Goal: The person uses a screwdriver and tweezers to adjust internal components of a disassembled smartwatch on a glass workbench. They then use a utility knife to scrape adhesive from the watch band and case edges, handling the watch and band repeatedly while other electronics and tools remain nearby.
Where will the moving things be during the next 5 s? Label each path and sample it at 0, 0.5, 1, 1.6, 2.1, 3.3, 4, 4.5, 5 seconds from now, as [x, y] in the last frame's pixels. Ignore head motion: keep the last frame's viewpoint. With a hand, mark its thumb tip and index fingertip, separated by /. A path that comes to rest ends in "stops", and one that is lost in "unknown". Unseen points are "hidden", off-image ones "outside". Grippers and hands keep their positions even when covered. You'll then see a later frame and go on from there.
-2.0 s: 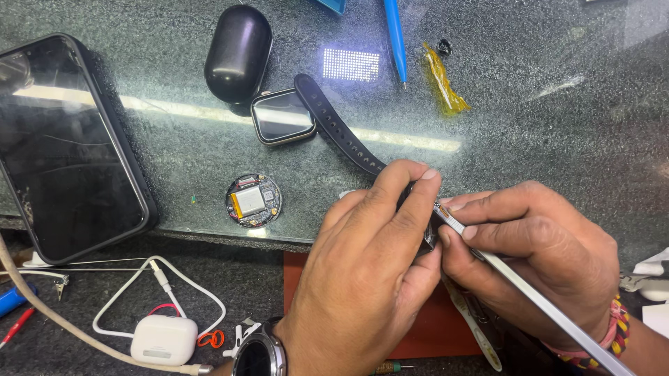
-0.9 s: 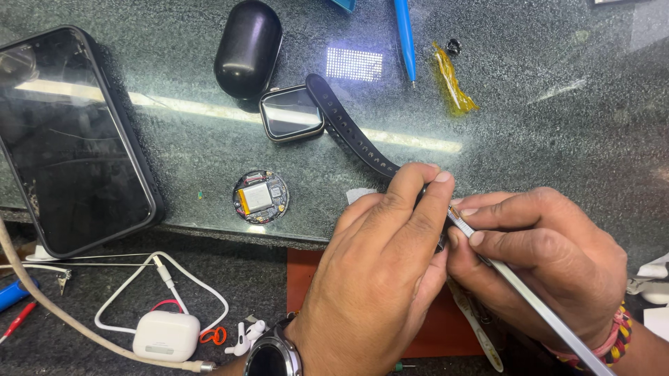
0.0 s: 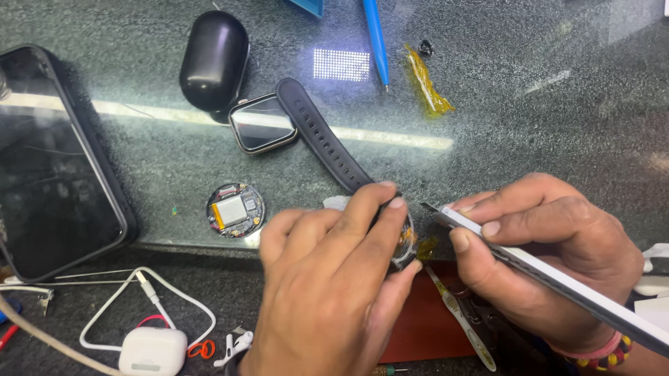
round smartwatch with black strap: [397, 238] [393, 243] [393, 240] [396, 242] [397, 239] [394, 241] [395, 243] [390, 238] [379, 232]
grey utility knife: [554, 278] [543, 264] [535, 266] [491, 290] [540, 249] [533, 269] [530, 264] [557, 252] [565, 231]
left hand: [405, 278]/[397, 207] [411, 285]/[383, 207] [419, 274]/[381, 212] [413, 273]/[383, 209] [421, 274]/[383, 210] [420, 273]/[382, 210] [420, 279]/[384, 212] [414, 264]/[385, 193] [416, 262]/[402, 202]
right hand: [456, 236]/[495, 232] [451, 244]/[476, 232] [449, 248]/[474, 233] [428, 264]/[449, 247] [447, 238]/[465, 223] [447, 251]/[470, 239] [454, 243]/[489, 223] [463, 231]/[488, 216] [475, 224]/[494, 211]

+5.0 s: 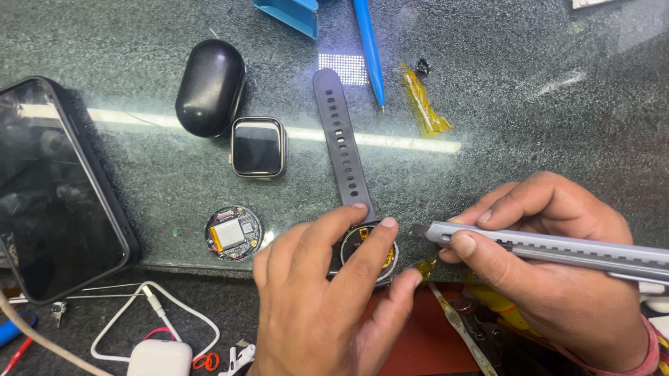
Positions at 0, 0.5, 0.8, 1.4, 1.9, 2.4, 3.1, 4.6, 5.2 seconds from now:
round smartwatch with black strap: [369, 252] [372, 235] [366, 228] [380, 250] [367, 249] [363, 251] [363, 249] [351, 242] [329, 233]
grey utility knife: [559, 252] [567, 261] [579, 258] [583, 259] [583, 263] [560, 273] [542, 282] [535, 266] [516, 275]
left hand: [407, 281]/[390, 223] [407, 249]/[404, 225] [399, 223]/[398, 200] [413, 282]/[385, 199] [387, 280]/[372, 206] [369, 280]/[371, 205] [368, 276]/[371, 207] [370, 271]/[366, 188] [344, 264]/[325, 179]
right hand: [468, 243]/[487, 230] [464, 243]/[487, 229] [478, 229]/[504, 217] [482, 227]/[507, 214] [480, 236]/[506, 224] [459, 270]/[486, 237] [446, 289]/[469, 249] [440, 243]/[466, 217] [423, 261]/[445, 229]

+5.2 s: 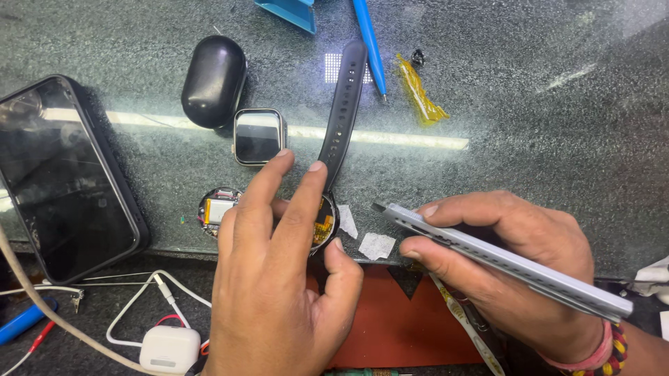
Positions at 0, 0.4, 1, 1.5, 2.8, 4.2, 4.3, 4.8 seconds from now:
round smartwatch with black strap: [319, 221] [300, 214] [304, 208] [305, 205] [309, 201] [315, 191] stops
grey utility knife: [502, 261] [475, 262] [472, 259] [488, 253] outside [526, 375] [526, 375] [512, 372]
left hand: [335, 252]/[314, 169] [330, 246]/[333, 178] [351, 231]/[349, 201] [352, 220]/[344, 197] [353, 216]/[345, 191] [355, 207]/[349, 191] stops
right hand: [412, 249]/[432, 217] [397, 253]/[412, 220] [395, 253]/[409, 219] [406, 241]/[423, 208] outside [501, 354]/[511, 343] [503, 352]/[513, 343] [492, 349]/[500, 342]

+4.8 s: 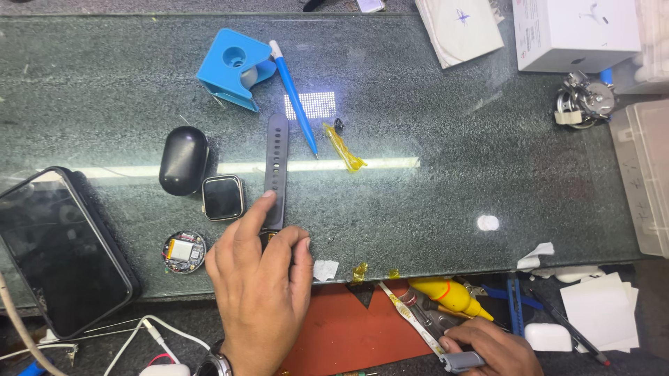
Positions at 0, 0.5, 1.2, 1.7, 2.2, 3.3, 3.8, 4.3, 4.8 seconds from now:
round smartwatch with black strap: [272, 240] [270, 242] [269, 240] [263, 244] [259, 247] [261, 246] [258, 249] [248, 250] [255, 264]
grey utility knife: [461, 360] hidden hidden hidden [390, 81] [336, 128] [329, 139] hidden hidden
translucent plastic hinged box: [644, 183] [644, 183] [644, 183] [559, 110] [364, 73] [382, 69] [378, 73] [379, 73] [403, 78]
blue pen: [295, 99] [295, 99] [295, 99] [295, 99] [290, 92] [276, 97] stops
left hand: [305, 246]/[299, 234] [308, 250]/[300, 236] [307, 248]/[301, 233] [304, 249]/[296, 233] [305, 251]/[297, 235] [307, 248]/[298, 232] [305, 250]/[296, 232] [299, 259]/[293, 243] [313, 234]/[306, 216]
right hand: [444, 344]/[449, 337] [526, 304]/[534, 283] unknown

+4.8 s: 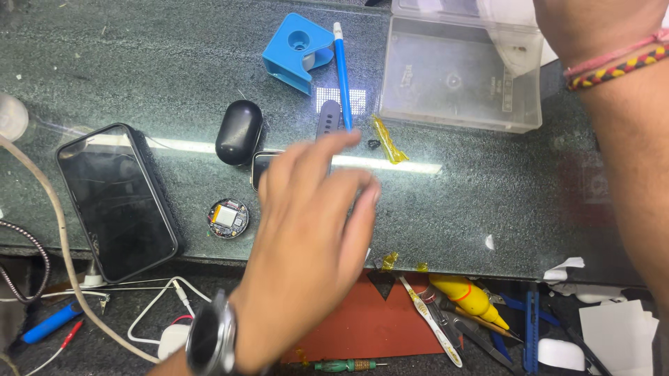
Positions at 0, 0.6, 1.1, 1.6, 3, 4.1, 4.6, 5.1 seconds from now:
round smartwatch with black strap: [325, 218] [347, 234] [347, 234] [347, 234] [347, 234] [304, 225] [300, 230] [298, 237]
grey utility knife: hidden [619, 128] [563, 178] [507, 180] [520, 145] [500, 106] [367, 238] [482, 94]
translucent plastic hinged box: [460, 77] [462, 76] [460, 77] [459, 76] [443, 89] stops
left hand: [369, 206]/[366, 187] [412, 96]/[414, 95] [409, 93]/[411, 91] [411, 91]/[416, 88] [366, 203]/[371, 183] [330, 249]/[330, 228] [325, 261]/[314, 223] [325, 257]/[288, 202]
right hand: [493, 21]/[493, 8] [598, 119]/[597, 99] [552, 170]/[551, 149] [502, 187]/[494, 167] [502, 166]/[478, 146] [466, 138]/[468, 130] [379, 238]/[365, 218] [470, 112]/[476, 113]

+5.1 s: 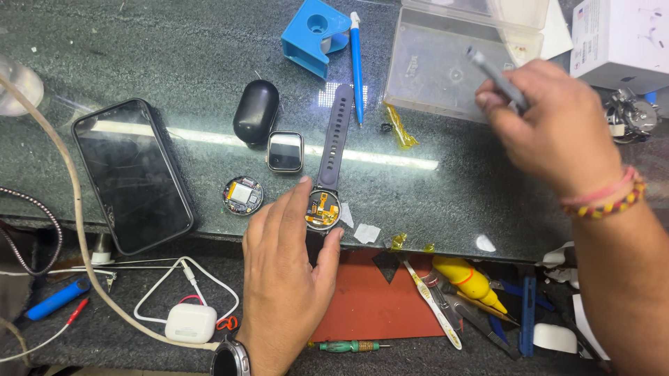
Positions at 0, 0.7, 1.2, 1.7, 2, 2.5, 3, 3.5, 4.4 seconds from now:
round smartwatch with black strap: [321, 210] [347, 221] [357, 215] [358, 212] [375, 220] [391, 220] [382, 210] [381, 207] [399, 203]
grey utility knife: [498, 79] [587, 184] [557, 259] [538, 294] [529, 285] [507, 276] [492, 275] [484, 308] [433, 322]
square smartwatch body: [284, 151] [284, 151] [284, 151] [284, 151] [284, 151] [267, 171] stops
left hand: [337, 237]/[303, 180] [376, 253]/[334, 194] [362, 266]/[343, 209] [336, 245]/[369, 168] [374, 263]/[392, 178] [407, 274]/[387, 237] [407, 265]/[394, 225] [404, 264]/[394, 210] [409, 242]/[375, 183]
right hand: [485, 97]/[490, 98] [541, 186]/[528, 182] [578, 261]/[558, 259] [471, 262]/[483, 251] [468, 259]/[479, 252] [448, 252]/[460, 243] [442, 259]/[455, 243] [435, 277]/[454, 250] [405, 280]/[412, 250]

